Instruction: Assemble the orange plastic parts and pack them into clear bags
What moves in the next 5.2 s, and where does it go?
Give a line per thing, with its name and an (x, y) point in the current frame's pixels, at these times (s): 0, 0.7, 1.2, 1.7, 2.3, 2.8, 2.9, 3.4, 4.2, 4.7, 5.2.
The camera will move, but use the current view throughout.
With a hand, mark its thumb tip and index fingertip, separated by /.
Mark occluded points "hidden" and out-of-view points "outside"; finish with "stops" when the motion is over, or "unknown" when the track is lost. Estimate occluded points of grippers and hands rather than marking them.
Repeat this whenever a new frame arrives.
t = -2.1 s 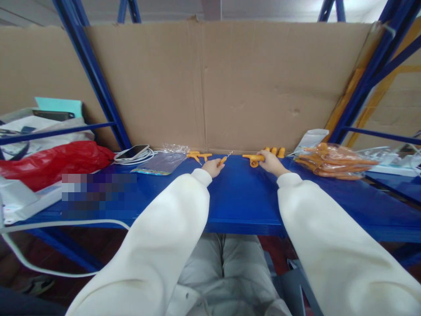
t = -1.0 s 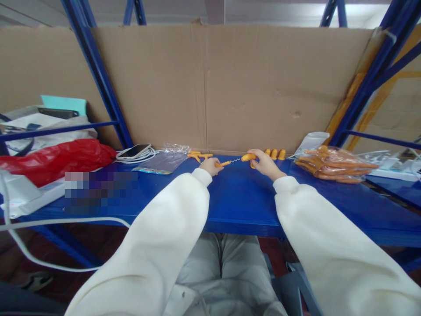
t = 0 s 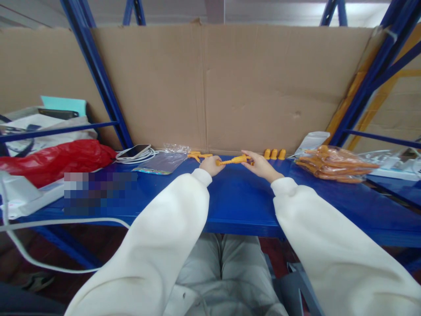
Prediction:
orange T-handle corkscrew: (225, 162) (224, 160) (223, 159) (225, 160) (224, 160) (225, 160) (225, 160) (224, 158) (226, 158) (226, 158) (243, 156)
orange plastic sleeve: (239, 159) (237, 159) (238, 157) (238, 159) (238, 159) (239, 159) (239, 160) (239, 156) (240, 158) (239, 158) (255, 156)
left hand: (223, 166)/(221, 163) (222, 162)/(220, 158) (221, 161)/(220, 157) (222, 162)/(221, 157) (224, 162)/(221, 158) (223, 164)/(223, 156) (223, 164)/(223, 157) (224, 162)/(223, 156) (224, 162)/(224, 156) (223, 162)/(223, 155) (223, 165)/(224, 152)
right hand: (242, 162)/(238, 151) (239, 160)/(238, 154) (238, 162)/(239, 155) (240, 154)/(245, 164) (238, 159)/(237, 154) (239, 159)/(239, 158) (239, 158)/(240, 160) (239, 158)/(241, 153) (241, 153)/(243, 158) (238, 159)/(241, 158) (249, 156)/(254, 155)

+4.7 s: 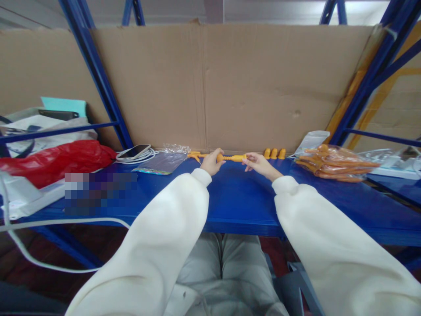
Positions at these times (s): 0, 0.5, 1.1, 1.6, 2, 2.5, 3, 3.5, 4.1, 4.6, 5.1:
orange T-handle corkscrew: (226, 158) (243, 156) stops
orange plastic sleeve: (239, 158) (255, 156) (245, 165) stops
orange T-handle corkscrew: (203, 155) (203, 155) (203, 155) (203, 155) (203, 155) (206, 158) (207, 158) (221, 165) (223, 166) (223, 166) (219, 164)
left hand: (223, 162)/(223, 155) (223, 165)/(224, 152) (223, 166)/(225, 159) (215, 170)/(210, 163) (214, 169)/(209, 166) (218, 166)/(222, 165) (215, 170)/(222, 164) (221, 166)/(231, 160) (216, 170)/(227, 166) stops
right hand: (238, 159)/(241, 158) (249, 156)/(254, 155) (250, 164)/(247, 162) (243, 168)/(239, 169) (254, 159)/(249, 161) (260, 158)/(255, 160) stops

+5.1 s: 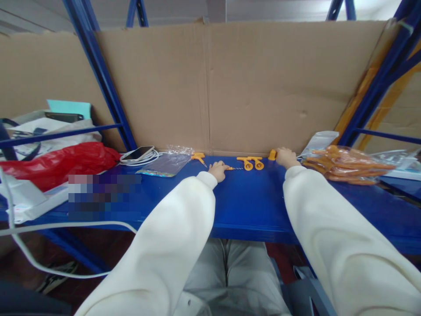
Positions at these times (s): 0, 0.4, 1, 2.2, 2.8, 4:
orange plastic sleeve: (273, 155) (271, 156) (273, 157) (273, 166) (273, 165) (257, 162)
left hand: (221, 173)/(229, 168) (221, 174)/(230, 168) (221, 173)/(230, 168) (222, 173)/(230, 168) (218, 171)/(220, 166) (227, 169)/(227, 161)

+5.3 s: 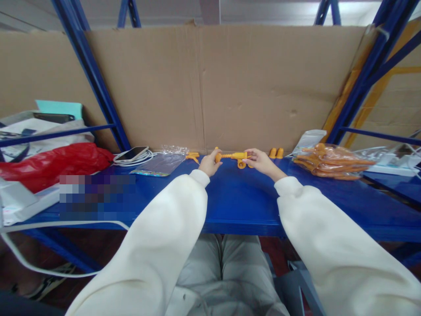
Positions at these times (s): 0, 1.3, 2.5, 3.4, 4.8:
orange T-handle corkscrew: (224, 156) (225, 157) (225, 156) (225, 156) (232, 160)
left hand: (220, 163)/(221, 153) (220, 163)/(223, 155) (220, 162)/(222, 156) (221, 162)/(223, 155) (230, 168)/(229, 160)
right hand: (240, 160)/(241, 153) (242, 151)/(243, 161) (240, 156)/(242, 160) (242, 152)/(247, 161) (249, 152)/(249, 159)

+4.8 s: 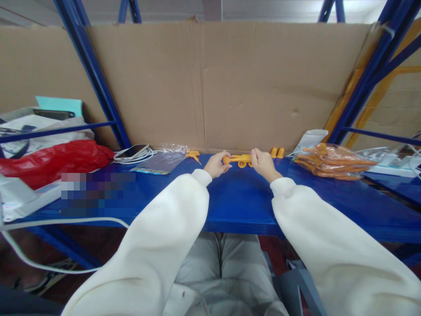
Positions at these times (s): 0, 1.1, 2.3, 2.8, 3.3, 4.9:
orange T-handle corkscrew: (232, 159) (225, 158) (226, 157) (226, 156) (227, 154) (257, 148)
orange plastic sleeve: (245, 158) (239, 157) (239, 156) (239, 156) (241, 156) (266, 150)
left hand: (230, 167)/(230, 159) (222, 164)/(222, 158) (220, 162)/(223, 157) (221, 162)/(223, 156) (222, 158)/(225, 153) (214, 167)/(211, 159)
right hand: (249, 151)/(249, 158) (240, 157)/(244, 154) (238, 155)/(241, 158) (240, 155)/(244, 160) (243, 147)/(249, 161) (257, 151)/(262, 145)

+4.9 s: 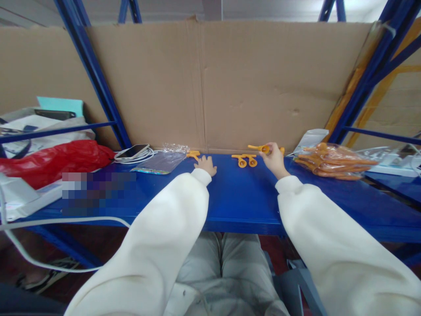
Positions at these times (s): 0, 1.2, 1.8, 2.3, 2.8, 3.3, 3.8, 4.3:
orange T-handle corkscrew: (240, 156) (240, 156) (240, 156) (235, 157) (234, 157) (230, 157) stops
orange T-handle corkscrew: (257, 147) hidden (250, 157) (248, 158) (246, 158) (240, 156) stops
orange plastic sleeve: (266, 149) hidden (256, 164) (253, 164) (251, 164) (247, 161) stops
orange T-handle corkscrew: (193, 155) (201, 159) (211, 162) (213, 164) (216, 163) (221, 164) stops
assembled orange corkscrew: (253, 161) (253, 161) (248, 161) (245, 160) (244, 160) (240, 158) stops
left hand: (215, 167)/(212, 159) (220, 168)/(219, 164) (209, 168)/(216, 161) (208, 168)/(217, 165) (208, 168)/(215, 161) (211, 168)/(216, 168) stops

